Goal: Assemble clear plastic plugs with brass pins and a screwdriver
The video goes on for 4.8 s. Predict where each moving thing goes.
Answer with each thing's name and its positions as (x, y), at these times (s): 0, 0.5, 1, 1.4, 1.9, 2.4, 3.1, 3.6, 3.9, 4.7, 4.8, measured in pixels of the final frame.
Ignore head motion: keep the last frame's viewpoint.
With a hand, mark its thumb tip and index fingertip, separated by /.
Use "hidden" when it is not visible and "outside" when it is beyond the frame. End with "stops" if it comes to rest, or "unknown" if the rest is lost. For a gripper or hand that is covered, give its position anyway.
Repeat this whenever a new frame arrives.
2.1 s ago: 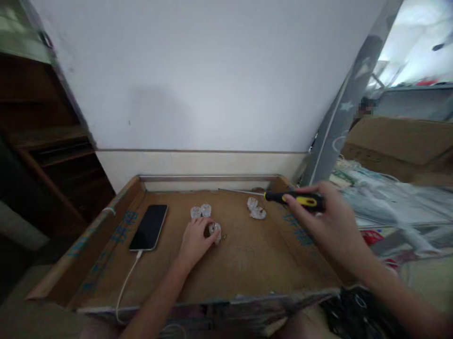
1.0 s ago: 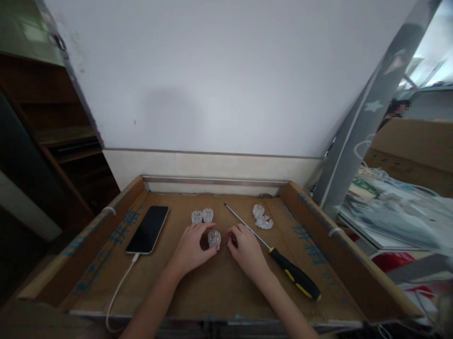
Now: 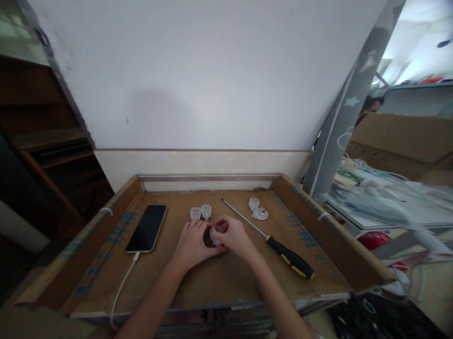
clear plastic plug cover: hidden (223, 209) (225, 210) (226, 211) (227, 212) (221, 213) (221, 219) (227, 210) (227, 210) (224, 216) (224, 216)
left hand: (223, 250)/(214, 231) (219, 215)/(218, 210) (220, 217)/(221, 217) (217, 214)/(218, 214) (214, 215)/(218, 213) (215, 215)/(216, 213) (214, 215)/(215, 216) (214, 218)/(218, 214) (215, 218)/(218, 217) (217, 217)/(221, 215) (217, 217)/(222, 212)
right hand: (215, 232)/(215, 228) (223, 208)/(221, 203) (223, 208)/(220, 207) (220, 210)/(220, 210) (231, 204)/(231, 205) (223, 209)/(224, 208) (220, 212)/(219, 210) (228, 206)/(229, 203) (228, 206)/(228, 204) (224, 209)/(223, 206) (225, 208)/(225, 205)

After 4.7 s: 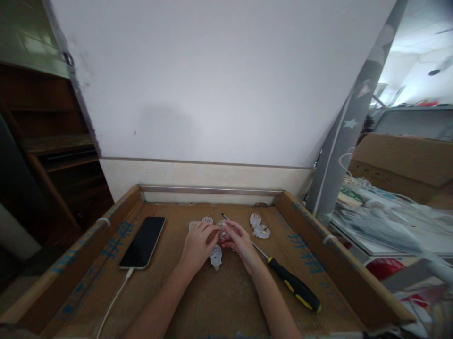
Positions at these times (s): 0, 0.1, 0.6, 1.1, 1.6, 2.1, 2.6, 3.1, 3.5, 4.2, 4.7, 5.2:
clear plastic plug cover: (224, 233) (224, 233) (235, 223) (228, 225) (224, 225) (224, 224) (223, 225) (223, 225) (222, 226) (223, 225) (228, 225) (236, 222)
small brass pin: (224, 236) (224, 236) (227, 238) (221, 225) (222, 226) (221, 226) (220, 227) (221, 226) hidden hidden hidden hidden
left hand: (217, 233)/(221, 231) (217, 233)/(222, 228) (223, 240)/(225, 236) (217, 228)/(220, 226) (218, 229)/(219, 228) (215, 229)/(217, 228) (214, 228)/(216, 228) (215, 228)/(216, 229) (216, 227)/(217, 227) (217, 226)/(219, 219) (220, 231)/(222, 218) (223, 277)/(219, 245)
right hand: (224, 226)/(223, 222) (226, 225)/(225, 221) (237, 219)/(239, 218) (230, 222)/(231, 219) (224, 228)/(225, 220) (223, 230)/(224, 220) (223, 229)/(225, 220) (221, 229)/(224, 221) (221, 230)/(223, 221) (229, 224)/(226, 220) (232, 223)/(228, 221) (239, 219)/(238, 217)

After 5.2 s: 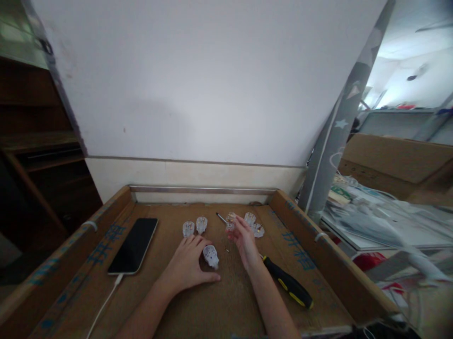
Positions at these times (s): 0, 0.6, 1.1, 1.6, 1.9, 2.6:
clear plastic plug body: (210, 256) (204, 234) (206, 234) (204, 234) (205, 234) (208, 229)
clear plastic plug cover: (231, 222) (216, 232) (213, 233) (208, 233) (208, 233) (208, 227)
left hand: (217, 278)/(214, 246) (205, 243)/(206, 223) (209, 245)/(207, 223) (207, 245)/(207, 223) (208, 247)/(207, 222) (205, 232)/(210, 225)
right hand: (234, 219)/(232, 217) (212, 235)/(210, 227) (213, 235)/(210, 227) (211, 236)/(208, 229) (211, 235)/(207, 227) (214, 232)/(211, 225)

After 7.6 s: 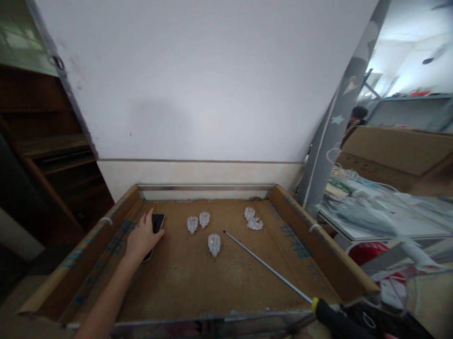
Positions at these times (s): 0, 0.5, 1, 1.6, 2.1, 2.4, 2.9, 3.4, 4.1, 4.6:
black and yellow screwdriver: hidden hidden hidden (264, 228) (259, 228) (255, 228) (240, 216) (229, 203) (226, 201) (233, 200)
left hand: (160, 226)/(150, 209) (184, 231)/(179, 211) (217, 256)/(215, 235) stops

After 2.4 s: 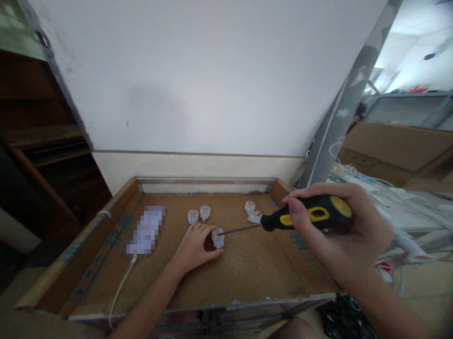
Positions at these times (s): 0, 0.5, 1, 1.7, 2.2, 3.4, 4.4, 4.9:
black and yellow screwdriver: (265, 223) (250, 210) (237, 197) (234, 194) (241, 194) (238, 198) (238, 199) (235, 193)
clear plastic plug body: (218, 238) (218, 240) (219, 240) (221, 239) (223, 240) (244, 240) (244, 240) (236, 239)
left hand: (220, 251)/(218, 230) (221, 251)/(218, 231) (221, 251)/(218, 231) (220, 250)/(219, 229) (220, 250)/(219, 229) (152, 240)/(145, 226) (152, 231)/(145, 217) (223, 239)/(226, 230)
right hand: (287, 201)/(300, 198) (259, 181)/(269, 181) (232, 164)/(234, 159) (228, 151)/(229, 153) (231, 148)/(239, 157) (217, 145)/(228, 168) (227, 136)/(226, 168) (237, 133)/(216, 152)

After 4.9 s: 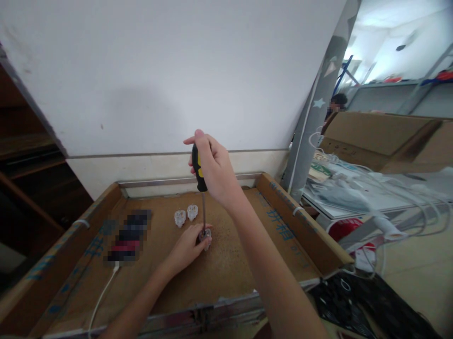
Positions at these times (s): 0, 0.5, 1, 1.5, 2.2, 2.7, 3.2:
black and yellow screwdriver: (202, 189) (213, 188) (213, 190) (211, 192) (212, 193) stops
right hand: (196, 127)/(183, 148) (207, 131)/(209, 147) (208, 131)/(207, 145) (215, 135)/(204, 140) (200, 141)/(212, 155) (196, 142)/(210, 155) (207, 139)/(212, 156)

